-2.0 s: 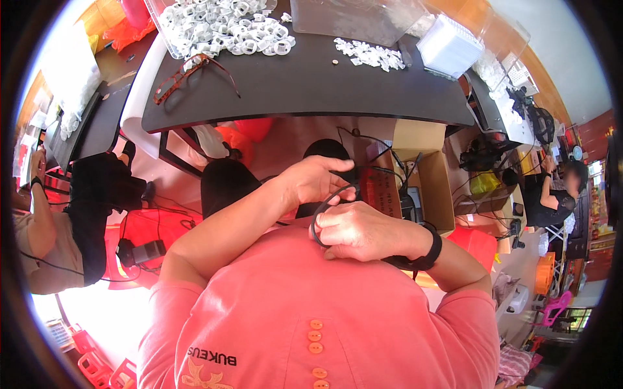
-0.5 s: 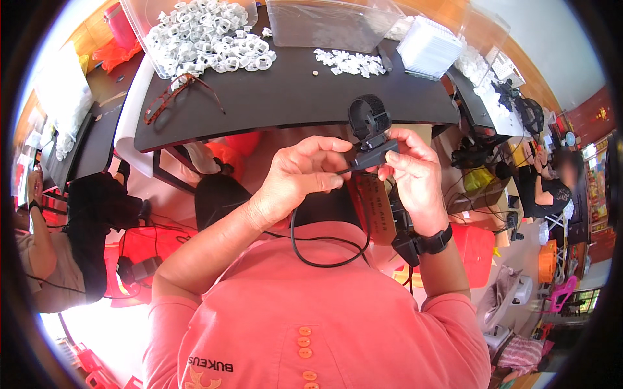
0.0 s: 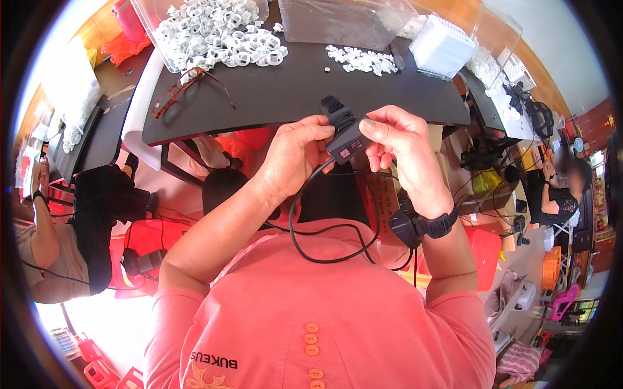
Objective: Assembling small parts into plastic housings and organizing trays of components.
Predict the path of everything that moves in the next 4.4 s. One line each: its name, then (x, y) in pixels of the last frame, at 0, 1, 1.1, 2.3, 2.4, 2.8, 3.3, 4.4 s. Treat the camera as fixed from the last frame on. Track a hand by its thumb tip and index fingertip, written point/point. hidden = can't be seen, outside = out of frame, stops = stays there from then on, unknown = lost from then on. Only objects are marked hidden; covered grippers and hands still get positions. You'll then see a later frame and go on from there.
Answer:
black wrist camera with strap: (348, 141) (326, 118) (325, 116) (329, 107) (332, 101) (301, 98) (291, 103) (314, 127)
left hand: (330, 130)/(343, 125) (328, 133)/(337, 108) (329, 134)/(337, 108) (337, 88)/(354, 78) (345, 84)/(350, 69) (341, 50)/(335, 42) (371, 19)/(348, 6) (349, 26)/(349, 14)
right hand: (366, 123)/(364, 124) (321, 136)/(333, 125) (321, 137)/(334, 127) (335, 138)/(341, 155) (339, 135)/(340, 148) (321, 137)/(313, 150) (303, 146)/(306, 162) (294, 131)/(315, 117)

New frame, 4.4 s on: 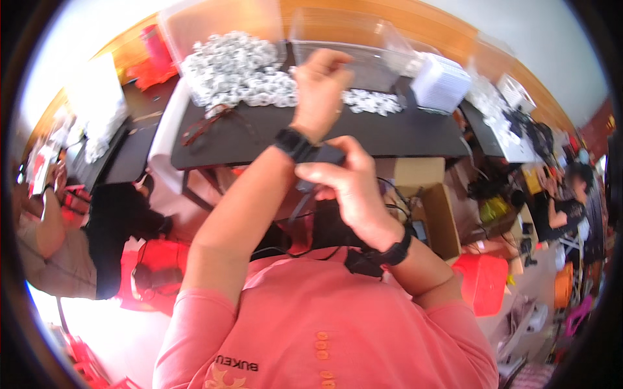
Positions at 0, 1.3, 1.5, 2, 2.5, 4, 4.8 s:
black wrist camera with strap: (319, 162) (259, 201) (264, 210) (329, 274) (500, 371) (209, 275) (286, 275)
left hand: (346, 73)/(345, 62) (319, 42)/(343, 42) (315, 37)/(349, 38) (389, 94)/(413, 55) unknown
right hand: (303, 165)/(320, 154) (301, 188)/(276, 188) (312, 178)/(285, 173) (305, 223)/(279, 204) (306, 211)/(297, 204) (388, 186)/(380, 178) (396, 149)/(388, 143)

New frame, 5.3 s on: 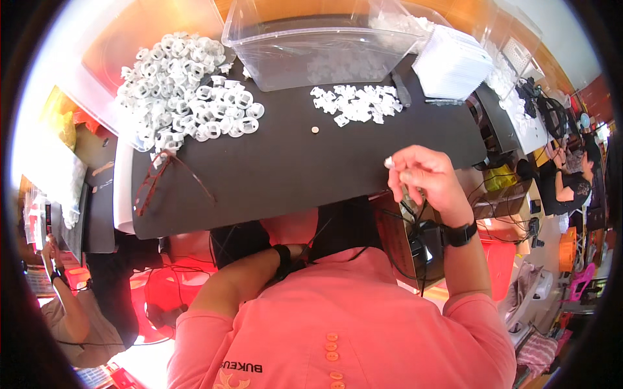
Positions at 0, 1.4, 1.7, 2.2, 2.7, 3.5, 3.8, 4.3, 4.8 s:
brown-framed eyeglasses: (153, 182) (153, 182) (153, 182) (163, 174) (172, 184) (268, 247) (282, 305) (315, 349) hidden
black wrist camera with strap: (283, 258) (228, 292) (217, 260) (188, 278) (180, 297) (167, 321) hidden hidden hidden
left hand: (313, 262)/(318, 264) (296, 214)/(299, 205) (253, 179)/(259, 163) (164, 197)/(153, 186) (170, 209)/(164, 202) (176, 266)/(200, 266) (183, 347)/(193, 349) outside outside
right hand: (402, 174)/(392, 167) (348, 136)/(346, 126) (320, 134)/(319, 126) (306, 127)/(303, 123) (236, 170)/(217, 154) (345, 237)/(352, 218) (382, 325)/(399, 286) (465, 360)/(468, 323) outside

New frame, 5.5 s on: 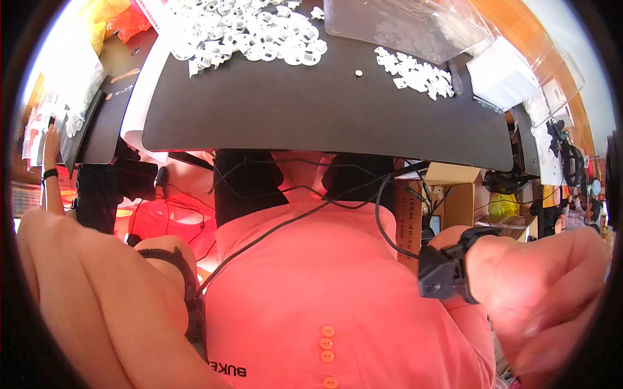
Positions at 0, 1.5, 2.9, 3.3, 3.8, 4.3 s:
black wrist camera with strap: (190, 306) (434, 84) (446, 89) (444, 96) (451, 114) (458, 84)
left hand: (123, 277)/(106, 273) (515, 67)/(504, 46) (508, 68)/(494, 58) (505, 69)/(488, 56) (522, 69)/(526, 48) (519, 81)/(514, 58)
right hand: (522, 317)/(526, 315) (532, 75)/(524, 72) (531, 76)/(518, 70) (524, 69)/(523, 59) (520, 68)/(517, 60) (527, 83)/(522, 68)

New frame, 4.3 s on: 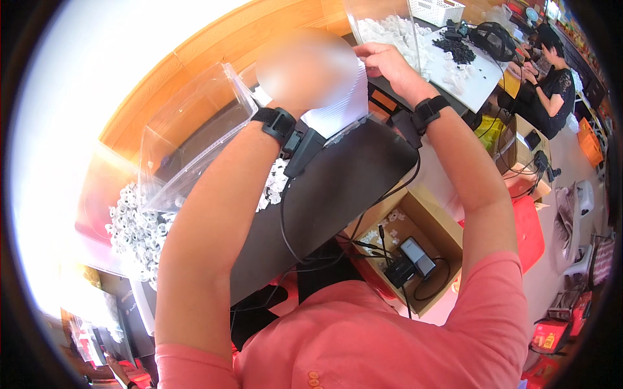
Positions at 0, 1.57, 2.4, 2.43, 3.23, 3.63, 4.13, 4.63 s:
left hand: (346, 75)/(327, 58) (349, 75)/(331, 51) (348, 76)/(330, 52) (348, 76)/(330, 53) (346, 73)/(325, 53) (346, 74)/(324, 52) (334, 69)/(331, 55) (334, 63)/(326, 53)
right hand: (361, 59)/(348, 50) (353, 58)/(357, 69) (355, 63)/(357, 67) (355, 63)/(355, 66) (381, 82)/(388, 81) (362, 83)/(360, 76) (358, 97)/(357, 90) (360, 92)/(364, 83)

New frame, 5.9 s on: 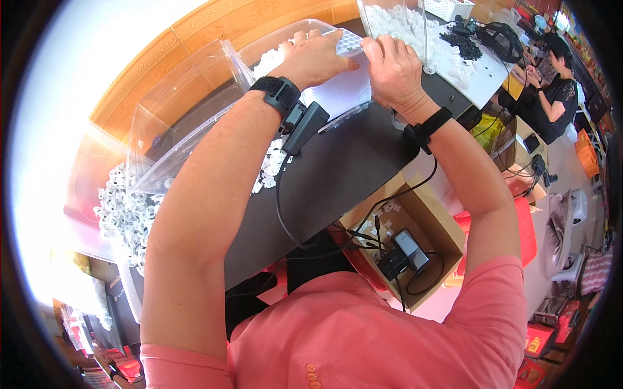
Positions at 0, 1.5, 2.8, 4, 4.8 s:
left hand: (356, 68)/(338, 33) (359, 55)/(360, 43) (349, 57)/(354, 44) (342, 50)/(352, 43) (348, 48)/(341, 45)
right hand: (373, 55)/(373, 53) (378, 55)/(380, 55) (370, 46)/(362, 36) stops

